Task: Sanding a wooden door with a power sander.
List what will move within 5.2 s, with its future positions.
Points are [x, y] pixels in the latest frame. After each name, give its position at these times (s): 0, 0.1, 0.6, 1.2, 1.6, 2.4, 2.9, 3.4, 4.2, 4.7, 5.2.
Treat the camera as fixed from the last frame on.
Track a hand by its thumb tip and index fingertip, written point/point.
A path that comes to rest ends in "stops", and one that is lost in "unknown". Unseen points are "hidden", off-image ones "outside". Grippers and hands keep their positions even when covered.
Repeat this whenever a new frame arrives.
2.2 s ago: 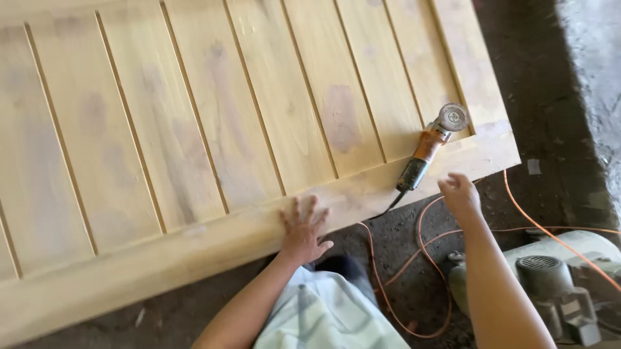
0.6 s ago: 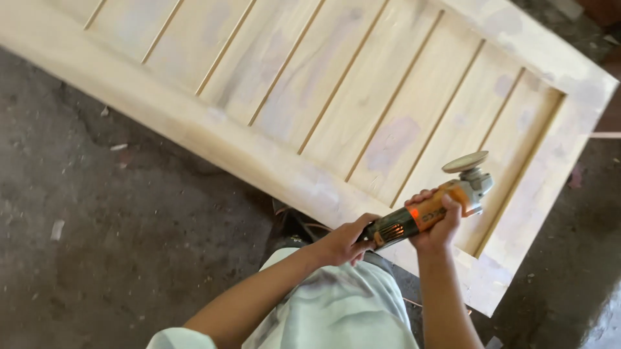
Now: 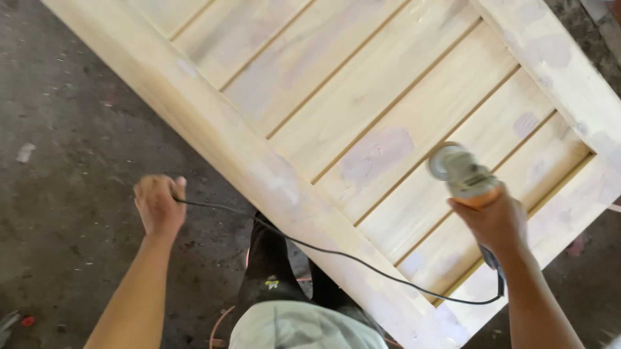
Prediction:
orange angle grinder with sanding disc: [475, 197] [453, 183] [455, 142] [452, 139] [433, 144] [404, 155] [431, 133] [443, 120] [428, 139] [420, 139] [423, 139]
black power cord: [325, 251] [336, 224] [327, 164] [331, 165] [325, 167] [319, 167] [322, 168] [325, 166] [322, 165] [324, 169] [322, 188]
left hand: [181, 181]/[172, 188] [196, 149]/[180, 142] [241, 127]/[227, 110] [247, 131]/[234, 108] [247, 126]/[231, 105] [243, 128]/[234, 107] [244, 127]/[235, 106] [243, 126]/[235, 106] [244, 123]/[235, 104] [248, 133]/[249, 113] [247, 145]/[229, 122]
right hand: [452, 203]/[483, 190] [429, 191]/[449, 180] [444, 122]/[431, 127] [437, 118]/[427, 123] [402, 149]/[415, 136] [387, 165]/[397, 144] [406, 145]/[419, 125] [415, 126]/[431, 119] [406, 151]/[418, 131] stops

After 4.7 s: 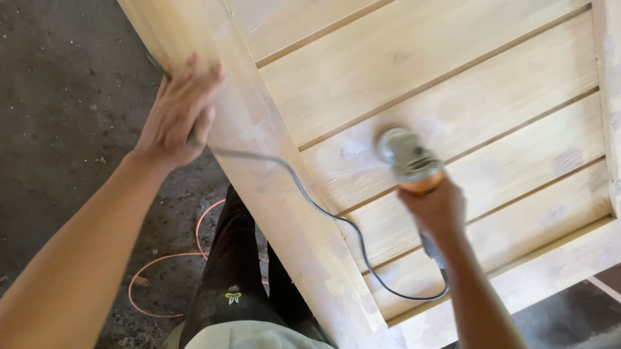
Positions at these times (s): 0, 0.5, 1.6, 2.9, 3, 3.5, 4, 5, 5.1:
orange angle grinder with sanding disc: [420, 177] [425, 179] [434, 184] [421, 168] [435, 167] [482, 145] [416, 154] [356, 171] [353, 173]
black power cord: [300, 187] [289, 205] [321, 175] [321, 170] [323, 170] [334, 166] [311, 217] [345, 303] [345, 303]
left hand: [212, 102]/[224, 72] [206, 116]/[192, 72] [228, 88]/[210, 60] [229, 80]/[210, 56] [230, 81]/[212, 56] [236, 79]/[217, 54] [209, 162]/[213, 127] [354, 176]/[358, 190] [351, 178]/[357, 193]
right hand: [398, 191]/[421, 179] [403, 195]/[427, 182] [416, 200]/[436, 176] [407, 187]/[426, 167] [419, 185]/[437, 164] [459, 148]/[478, 150] [392, 172]/[414, 157] [333, 180]/[369, 171] [332, 183]/[367, 176]

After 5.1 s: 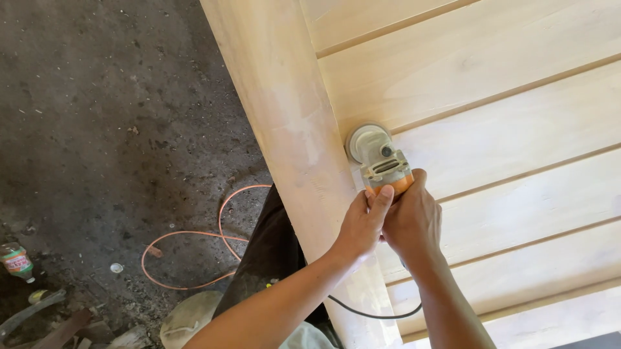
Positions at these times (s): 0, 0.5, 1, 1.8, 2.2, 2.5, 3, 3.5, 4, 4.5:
orange angle grinder with sanding disc: [389, 182] [391, 223] [413, 263] [461, 254] [528, 244] [591, 244] outside outside outside outside
black power cord: [364, 314] [375, 333] [331, 314] [338, 309] [500, 339] [522, 341] outside outside outside outside
left hand: [388, 187]/[390, 203] [390, 233]/[390, 235] [413, 276]/[412, 261] [464, 269]/[458, 250] [540, 258]/[520, 250] [611, 254]/[569, 259] outside outside outside outside/[620, 249]
right hand: [367, 190]/[404, 187] [376, 227]/[407, 225] [398, 266]/[427, 263] [443, 258]/[474, 253] [502, 249]/[537, 243] [561, 246]/[595, 243] outside outside outside [614, 234]/outside

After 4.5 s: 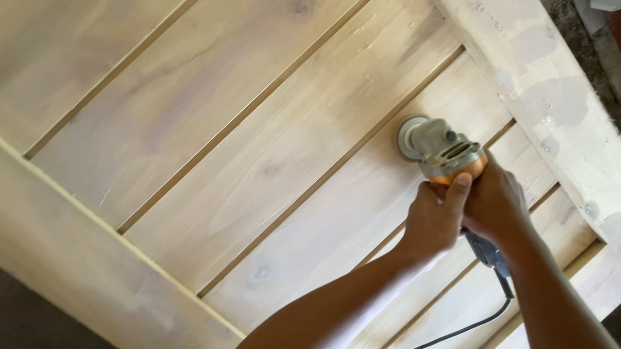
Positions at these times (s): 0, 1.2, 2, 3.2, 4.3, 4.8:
orange angle grinder with sanding disc: [458, 170] [280, 290] [423, 191] [509, 111] [337, 250] [275, 290]
black power cord: [466, 329] hidden [412, 336] [442, 293] outside outside
left hand: [469, 177]/[452, 195] [258, 316]/[298, 280] [423, 198]/[421, 197] [532, 101]/[516, 151] [331, 274]/[343, 249] [259, 320]/[296, 282]
right hand: [436, 187]/[461, 166] [279, 309]/[290, 279] [407, 206]/[430, 185] [490, 134]/[515, 112] [326, 263]/[351, 244] [276, 308]/[291, 282]

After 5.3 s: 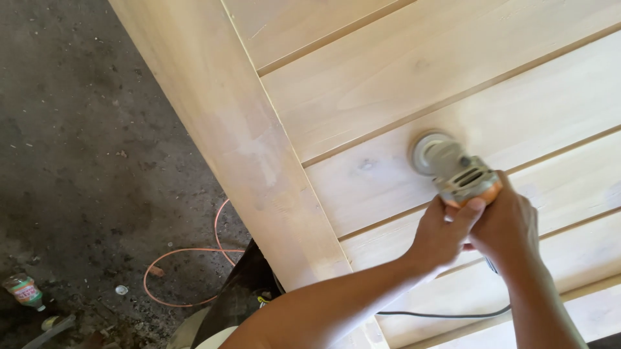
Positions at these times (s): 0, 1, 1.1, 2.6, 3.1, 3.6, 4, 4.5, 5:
orange angle grinder with sanding disc: [472, 191] [386, 270] [391, 271] [570, 216] outside [532, 203] [552, 192] outside [409, 201]
black power cord: [437, 316] [316, 319] [320, 318] [527, 316] [536, 307] [502, 322] [510, 302] [509, 296] [363, 324]
left hand: [471, 198]/[462, 192] [380, 285]/[391, 271] [389, 286]/[397, 271] [593, 227]/[560, 224] outside [549, 214]/[521, 218] [564, 206]/[537, 208] outside/[575, 175] [413, 203]/[404, 212]
right hand: [444, 204]/[475, 190] [373, 277]/[398, 267] [380, 277]/[406, 267] [538, 227]/[574, 213] outside [507, 213]/[532, 200] [522, 206]/[547, 187] [581, 184]/[601, 175] [390, 205]/[420, 209]

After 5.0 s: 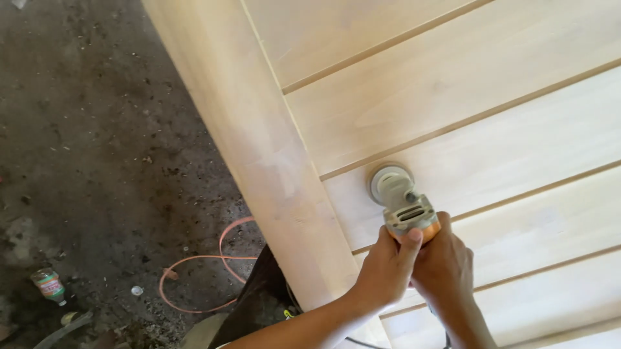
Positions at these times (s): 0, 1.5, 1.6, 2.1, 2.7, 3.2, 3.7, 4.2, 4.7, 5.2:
orange angle grinder with sanding disc: [413, 224] [304, 108] [309, 118] [351, 175] [341, 159] [407, 150] [492, 136] [615, 91] outside outside
black power cord: [364, 344] [282, 247] [289, 252] [309, 282] [352, 256] [387, 255] [472, 253] [536, 243] [581, 226] [567, 204]
left hand: [417, 230]/[409, 234] [288, 100]/[308, 127] [294, 112]/[312, 135] [342, 176]/[347, 188] [326, 157]/[349, 159] [400, 143]/[405, 157] [501, 127]/[485, 148] outside/[582, 114] outside outside
right hand: [395, 227]/[425, 232] [295, 127]/[321, 113] [300, 133]/[326, 122] [341, 184]/[367, 181] [333, 169]/[360, 162] [395, 160]/[422, 159] [478, 147]/[504, 145] [592, 103]/outside outside outside

